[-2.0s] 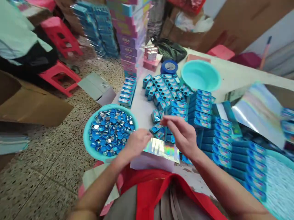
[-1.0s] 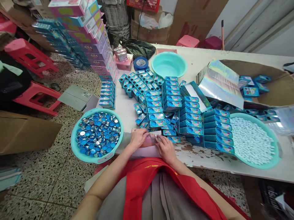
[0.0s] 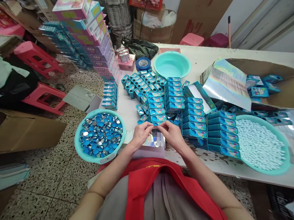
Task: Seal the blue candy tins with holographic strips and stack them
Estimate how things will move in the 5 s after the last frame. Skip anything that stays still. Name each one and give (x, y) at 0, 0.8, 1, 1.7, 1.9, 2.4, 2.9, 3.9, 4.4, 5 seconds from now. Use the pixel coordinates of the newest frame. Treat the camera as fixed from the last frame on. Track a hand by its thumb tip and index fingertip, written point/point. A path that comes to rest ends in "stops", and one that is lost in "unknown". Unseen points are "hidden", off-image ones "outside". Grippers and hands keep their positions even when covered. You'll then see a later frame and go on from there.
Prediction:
holographic sealing strip: hidden hidden hidden hidden hidden (154, 145) (157, 117) stops
left hand: (153, 126)/(153, 128) (150, 128)/(149, 124) (158, 136)/(150, 125) (154, 139)/(150, 133) (152, 135)/(152, 137) (149, 132)/(150, 133) (151, 120)/(154, 118) (149, 136)/(146, 131) (148, 135)/(144, 132) (147, 134)/(147, 136)
right hand: (158, 126)/(160, 129) (160, 123)/(167, 120) (160, 121)/(167, 120) (170, 132)/(170, 131) (158, 139)/(157, 134) (160, 142)/(162, 145) (158, 119)/(161, 122) (166, 126)/(165, 125) (154, 138)/(152, 134) (151, 141)/(149, 135)

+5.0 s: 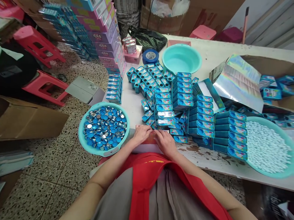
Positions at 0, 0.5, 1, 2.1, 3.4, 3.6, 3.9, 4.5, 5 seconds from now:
holographic sealing strip: hidden hidden (156, 135) (163, 108) stops
holographic sealing strip: hidden hidden hidden hidden hidden hidden hidden (156, 129) (160, 101)
left hand: (151, 130)/(152, 132) (152, 129)/(152, 132) (152, 128)/(152, 130) (153, 109)/(154, 106) (149, 129)/(149, 132) (149, 128)/(149, 131) (149, 129)/(150, 132) (154, 127)/(155, 124) (154, 102)/(157, 99)
right hand: (155, 137)/(154, 131) (157, 138)/(156, 129) (159, 139)/(159, 140) (167, 107)/(171, 105) (153, 138)/(151, 130) (154, 139)/(152, 134) (153, 137)/(151, 129) (161, 130)/(163, 133) (165, 101)/(165, 104)

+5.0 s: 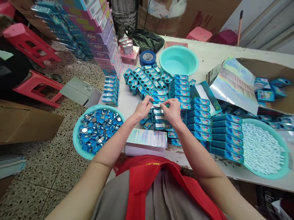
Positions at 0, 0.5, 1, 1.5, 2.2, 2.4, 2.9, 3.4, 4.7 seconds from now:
holographic sealing strip: hidden hidden hidden hidden (148, 143) (154, 132) (156, 98) (158, 98) (160, 99)
left hand: (151, 105)/(154, 102) (158, 110)/(153, 103) (142, 127)/(140, 127) (144, 134)/(142, 131) (143, 129)/(144, 129) (151, 131)/(153, 129) (150, 97)/(153, 96) (157, 103)/(153, 99) (141, 127)/(142, 130)
right hand: (162, 104)/(163, 107) (164, 101)/(166, 101) (151, 138)/(146, 137) (149, 138)/(146, 134) (152, 140)/(153, 142) (157, 132)/(160, 135) (162, 97)/(162, 99) (163, 97)/(165, 94) (148, 139)/(149, 141)

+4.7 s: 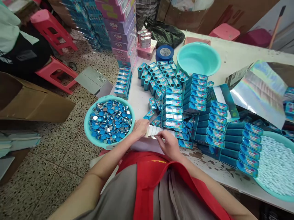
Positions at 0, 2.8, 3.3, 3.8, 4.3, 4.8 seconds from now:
holographic sticker sheet: (153, 131) (146, 135) (146, 135) (146, 135) (149, 134) (161, 139)
batch of blue candy tins: (173, 108) (116, 76) (117, 71) stops
batch of blue candy tins: (198, 92) (198, 92) (196, 89) (185, 98) (178, 105) (178, 105)
left hand: (148, 123)/(149, 126) (111, 68)/(120, 72) (155, 77)/(157, 73) unknown

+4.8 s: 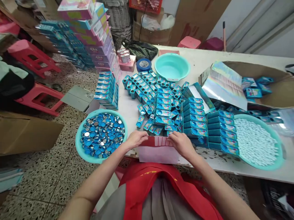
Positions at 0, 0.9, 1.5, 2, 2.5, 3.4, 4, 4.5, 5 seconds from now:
holographic sticker sheet: (156, 141) (165, 143) (173, 139) stops
holographic sealing strip: hidden hidden (165, 135) (168, 127) (161, 121) (163, 119) stops
left hand: (147, 137)/(148, 138) (156, 133)/(156, 137) (166, 137)/(163, 131) (167, 130)/(164, 126) (157, 122)/(155, 122) (154, 125)/(151, 121) (152, 133)/(153, 136) (151, 131)/(152, 134) (151, 130)/(151, 133)
right hand: (169, 137)/(169, 139) (163, 140)/(159, 136) (168, 132)/(168, 134) (170, 124)/(170, 126) (165, 120)/(166, 120) (168, 118)/(172, 118) (157, 138)/(156, 130) (158, 140)/(156, 136) (158, 142)/(156, 139)

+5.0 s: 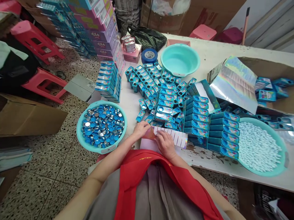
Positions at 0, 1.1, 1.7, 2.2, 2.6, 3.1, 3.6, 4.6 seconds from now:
holographic sticker sheet: (169, 136) (162, 135) (169, 137) stops
holographic sealing strip: (156, 131) (162, 109) stops
left hand: (150, 126)/(150, 129) (155, 109)/(156, 107) (147, 126)/(147, 126) (148, 125)/(148, 127) (148, 124)/(148, 126) (148, 125)/(149, 127) (149, 124)/(150, 126) (149, 124)/(150, 125)
right hand: (156, 138)/(155, 135) (166, 108)/(172, 106) (155, 129)/(154, 126) (152, 133)/(152, 127) (153, 135)/(151, 132) (153, 134)/(151, 129) (153, 132)/(152, 126) (152, 130)/(153, 123)

